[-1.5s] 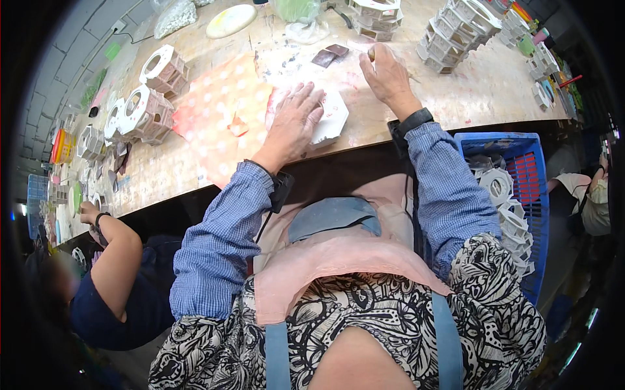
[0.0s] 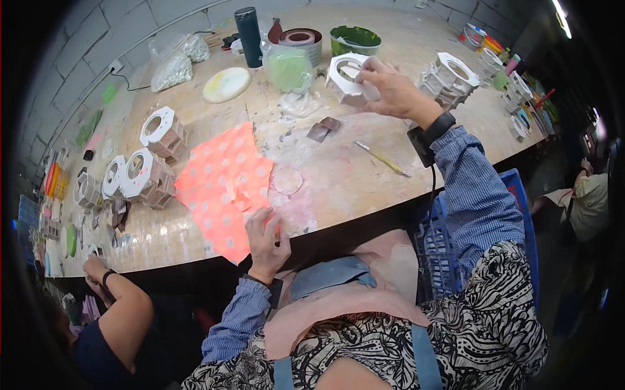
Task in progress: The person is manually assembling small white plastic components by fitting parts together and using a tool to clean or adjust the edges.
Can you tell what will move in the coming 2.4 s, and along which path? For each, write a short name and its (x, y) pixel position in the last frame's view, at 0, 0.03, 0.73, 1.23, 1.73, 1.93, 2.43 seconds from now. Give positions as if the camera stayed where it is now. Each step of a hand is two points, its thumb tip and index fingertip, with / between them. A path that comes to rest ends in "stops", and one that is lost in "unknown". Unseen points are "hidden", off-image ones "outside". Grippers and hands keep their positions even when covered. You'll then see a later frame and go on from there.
white octagonal plastic component: (353, 79) (349, 80) (312, 88) (298, 86) (298, 90) (308, 88) (310, 87)
clear plastic bag with light green contents: (290, 70) (290, 70) (287, 66) (270, 61) (264, 59) stops
right hand: (363, 105)/(359, 80) (361, 108)/(356, 83) (307, 105)/(312, 97) (289, 105)/(290, 94) (290, 108)/(294, 97) (299, 108)/(304, 96) (300, 103)/(302, 92)

